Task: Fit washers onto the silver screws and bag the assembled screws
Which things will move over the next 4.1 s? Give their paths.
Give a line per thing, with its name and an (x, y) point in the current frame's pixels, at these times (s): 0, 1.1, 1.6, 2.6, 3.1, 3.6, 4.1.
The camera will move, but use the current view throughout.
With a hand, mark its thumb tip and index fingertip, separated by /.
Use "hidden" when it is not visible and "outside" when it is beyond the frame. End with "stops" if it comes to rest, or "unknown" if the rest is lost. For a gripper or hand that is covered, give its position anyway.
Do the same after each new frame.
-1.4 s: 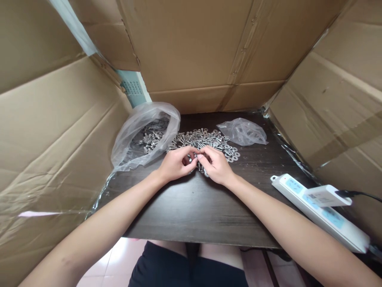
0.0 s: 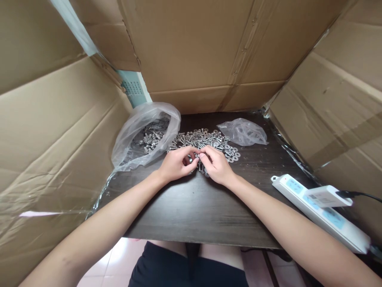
silver screw with washer: (196, 155) (195, 157) (195, 157) (194, 159) (191, 158) (169, 165) (176, 161)
left hand: (197, 161)/(199, 155) (196, 161)/(199, 156) (196, 161)/(199, 155) (195, 163)/(197, 159) (189, 164)/(188, 160) (169, 169)/(168, 167) (180, 166)/(178, 158)

